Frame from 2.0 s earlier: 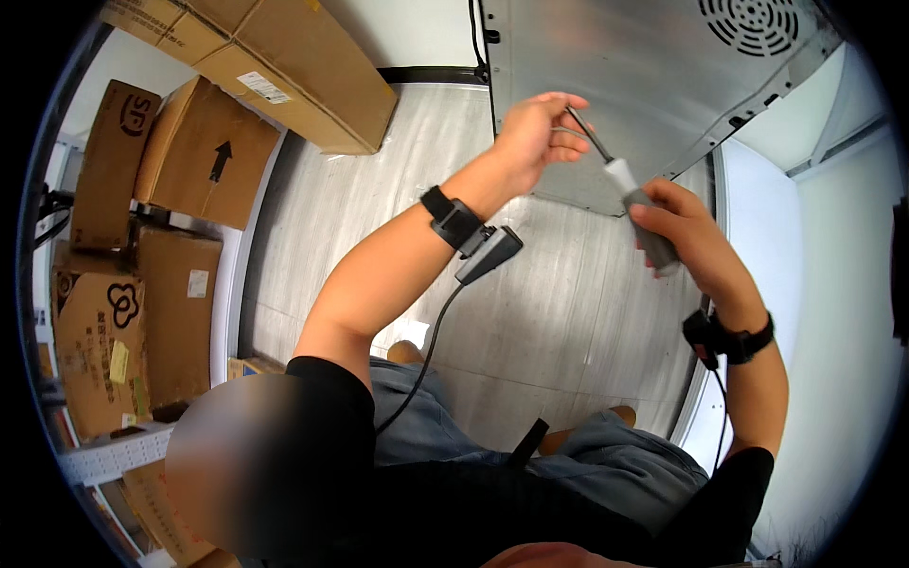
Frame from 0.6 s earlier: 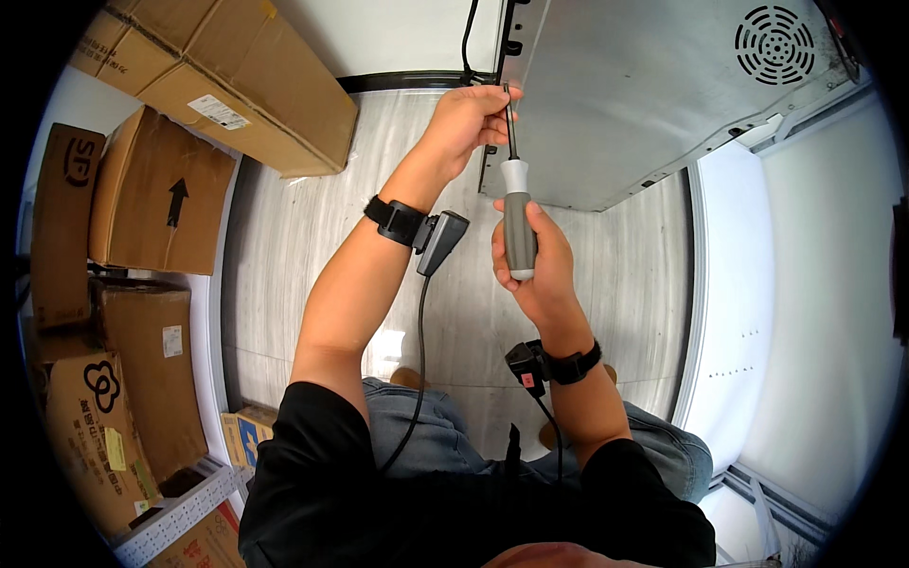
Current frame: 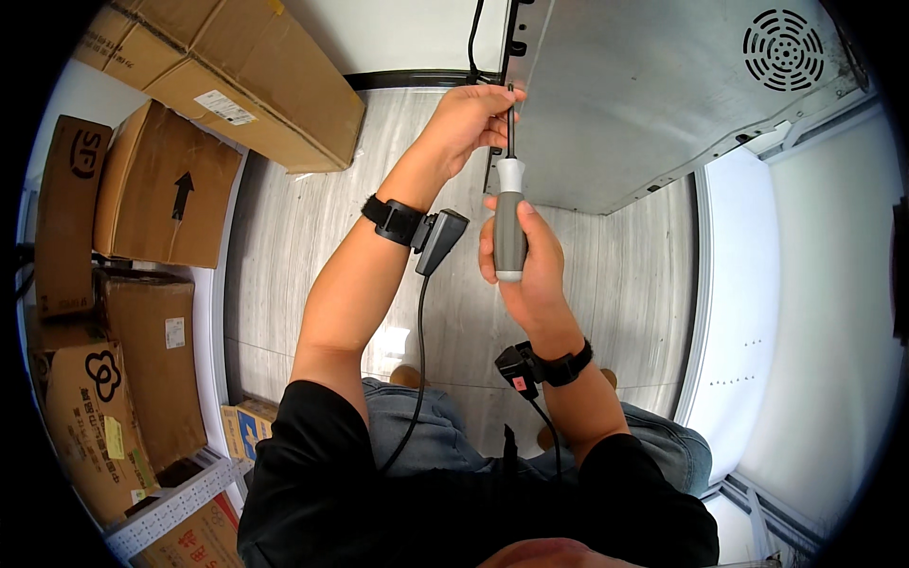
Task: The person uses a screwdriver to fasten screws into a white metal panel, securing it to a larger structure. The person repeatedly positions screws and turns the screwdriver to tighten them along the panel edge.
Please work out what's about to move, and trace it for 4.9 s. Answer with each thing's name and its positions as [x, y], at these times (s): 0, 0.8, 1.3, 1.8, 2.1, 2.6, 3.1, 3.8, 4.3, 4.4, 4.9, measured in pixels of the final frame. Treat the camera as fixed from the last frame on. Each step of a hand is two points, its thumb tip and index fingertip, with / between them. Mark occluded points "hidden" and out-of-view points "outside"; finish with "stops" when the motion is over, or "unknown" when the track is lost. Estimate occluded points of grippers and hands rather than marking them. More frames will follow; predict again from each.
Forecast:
gray and white screwdriver: [510, 186] [494, 188] [498, 188] [498, 189] [504, 191] [498, 189] [538, 221] [822, 356] [734, 409] stops
small metal screw: [510, 85] [509, 87] [509, 84] [510, 82] [508, 84] [512, 84] [553, 118] [785, 249] [735, 333] [730, 339] [732, 347]
left hand: [514, 94]/[525, 100] [511, 106]/[517, 103] [521, 120]/[510, 104] [519, 114]/[513, 104] [518, 116]/[511, 103] [521, 89]/[513, 106] [557, 116]/[555, 122] [809, 267]/[807, 272] [749, 332]/[746, 331] [738, 341]/[736, 339] [736, 349]/[738, 348]
right hand: [528, 201]/[489, 205] [495, 230]/[475, 205] [471, 239]/[477, 215] [477, 245]/[481, 214] [487, 248]/[481, 214] [479, 253]/[482, 214] [521, 276]/[525, 238] [827, 381]/[819, 387] [734, 424]/[728, 423] stops

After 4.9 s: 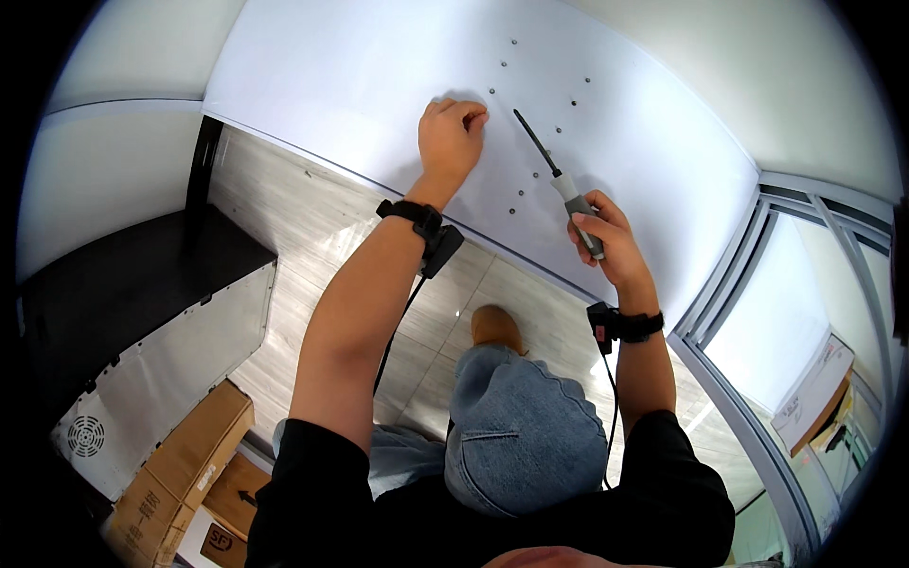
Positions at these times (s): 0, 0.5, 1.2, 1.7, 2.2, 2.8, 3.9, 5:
gray and white screwdriver: [567, 189] [472, 197] [237, 478] [268, 463] [266, 468] [266, 473] [269, 454] [274, 436]
small metal screw: hidden hidden hidden [213, 428] [213, 428] [212, 427] [214, 407] [216, 393]
left hand: [482, 117]/[482, 111] [385, 149]/[392, 143] [208, 444]/[204, 431] [218, 434]/[222, 421] [217, 435]/[222, 425] [217, 435]/[221, 424] [224, 429]/[225, 420] [231, 430]/[227, 419]
right hand: [578, 214]/[578, 214] [497, 228]/[504, 217] [250, 494]/[255, 476] [280, 473]/[288, 470] [278, 478]/[288, 473] [276, 480]/[283, 478] [287, 467]/[283, 457] [302, 462]/[294, 441]

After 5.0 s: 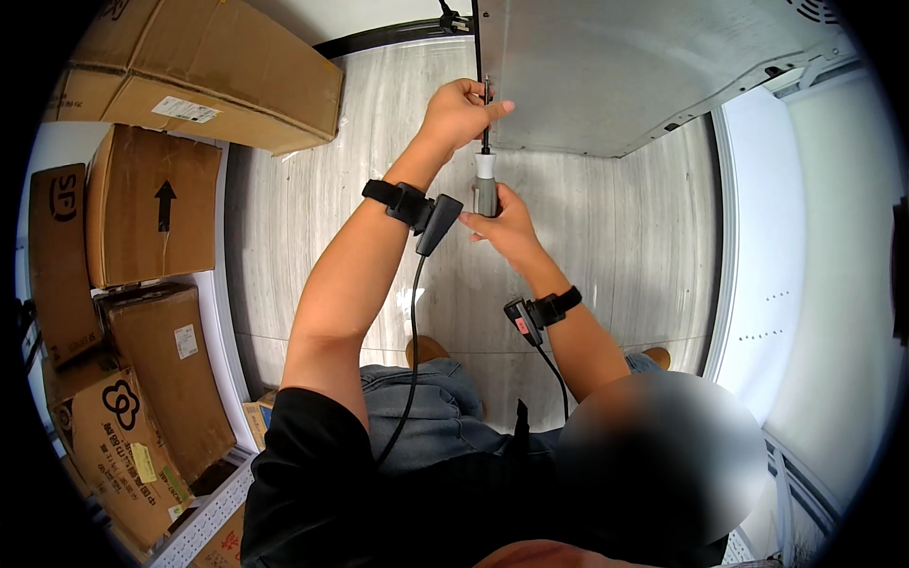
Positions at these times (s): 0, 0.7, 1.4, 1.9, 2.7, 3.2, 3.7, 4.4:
gray and white screwdriver: [484, 166] [487, 166] [492, 168] [531, 193] [797, 382] [723, 407] [720, 397] [744, 325]
small metal screw: [487, 80] [487, 78] [491, 80] [536, 103] [783, 272] [729, 329] [729, 336] hidden
left hand: [504, 106]/[489, 98] [495, 102]/[489, 97] [493, 82]/[495, 94] [535, 100]/[536, 100] [805, 295]/[800, 300] [738, 339]/[737, 336] [735, 342]/[738, 341] [721, 259]/[716, 266]
right hand: [463, 215]/[474, 195] [472, 218]/[478, 189] [472, 220]/[483, 198] [520, 218]/[521, 220] [804, 400]/[786, 399] [722, 420]/[714, 419] [714, 409]/[710, 409] [747, 343]/[739, 346]

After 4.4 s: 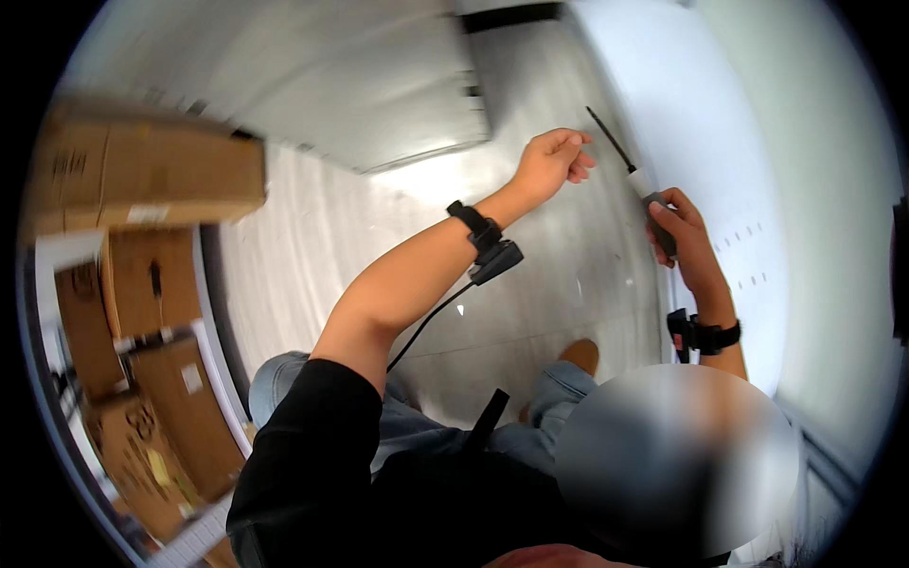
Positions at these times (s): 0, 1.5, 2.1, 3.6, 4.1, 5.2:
gray and white screwdriver: [641, 185] [362, 247] [359, 246] [366, 244] [366, 244] [359, 249]
left hand: [578, 135]/[589, 148] [356, 180]/[367, 178] [357, 180]/[365, 179] [359, 189]/[362, 182] [362, 192]/[358, 183] [344, 182]/[355, 184]
right hand: [655, 202]/[655, 213] [372, 261]/[361, 269] [373, 260]/[354, 267] [352, 286]/[367, 269] [360, 293]/[368, 271] [356, 295]/[362, 272]

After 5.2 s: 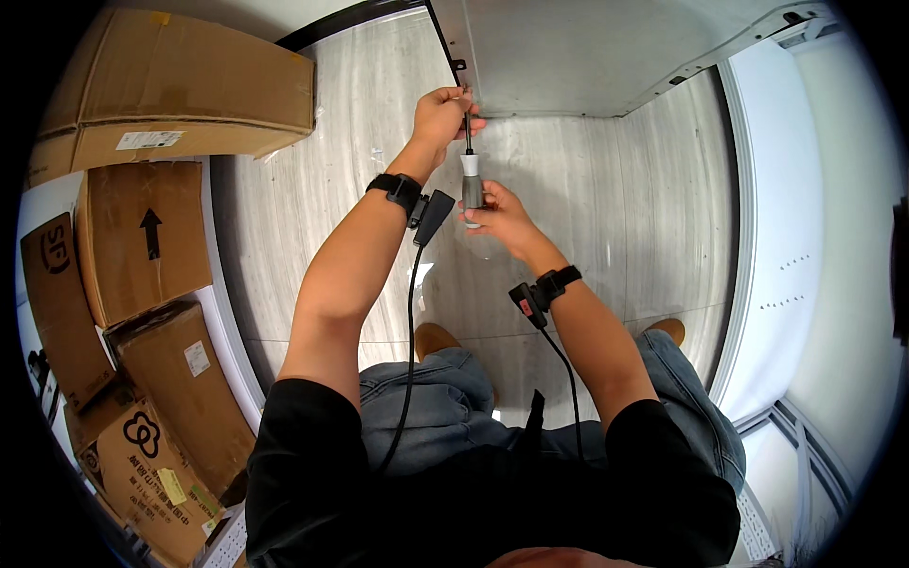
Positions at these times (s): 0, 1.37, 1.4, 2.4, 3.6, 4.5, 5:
gray and white screwdriver: [470, 165] [820, 297] [832, 305] [774, 337] [765, 324] [769, 323] [596, 283]
small metal screw: [464, 89] [690, 158] [699, 168] [755, 262] [754, 259] hidden hidden
left hand: [468, 92]/[474, 97] [701, 156]/[699, 177] [715, 170]/[711, 189] [766, 270]/[768, 266] [763, 268]/[771, 265] [707, 239]/[703, 245] [549, 204]/[573, 195]
right hand: [467, 213]/[467, 190] [827, 328]/[822, 333] [837, 340]/[832, 341] [771, 351]/[761, 347] [762, 338]/[752, 335] [767, 346]/[760, 352] [602, 302]/[608, 306]

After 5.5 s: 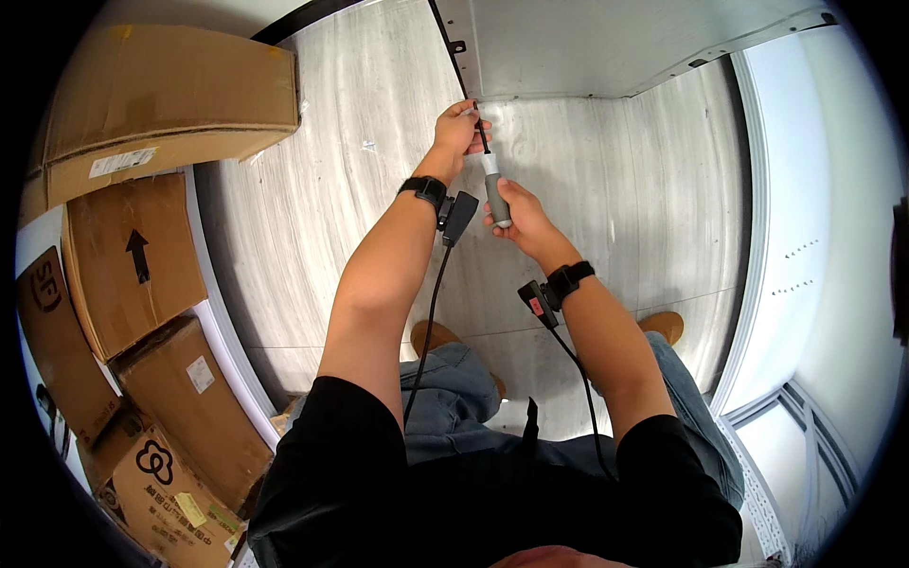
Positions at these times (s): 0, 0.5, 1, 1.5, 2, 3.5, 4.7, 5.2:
right hand: [501, 179]/[489, 186] [500, 176]/[486, 182] [494, 177]/[484, 186] [479, 199]/[484, 190] [473, 209]/[490, 192] stops

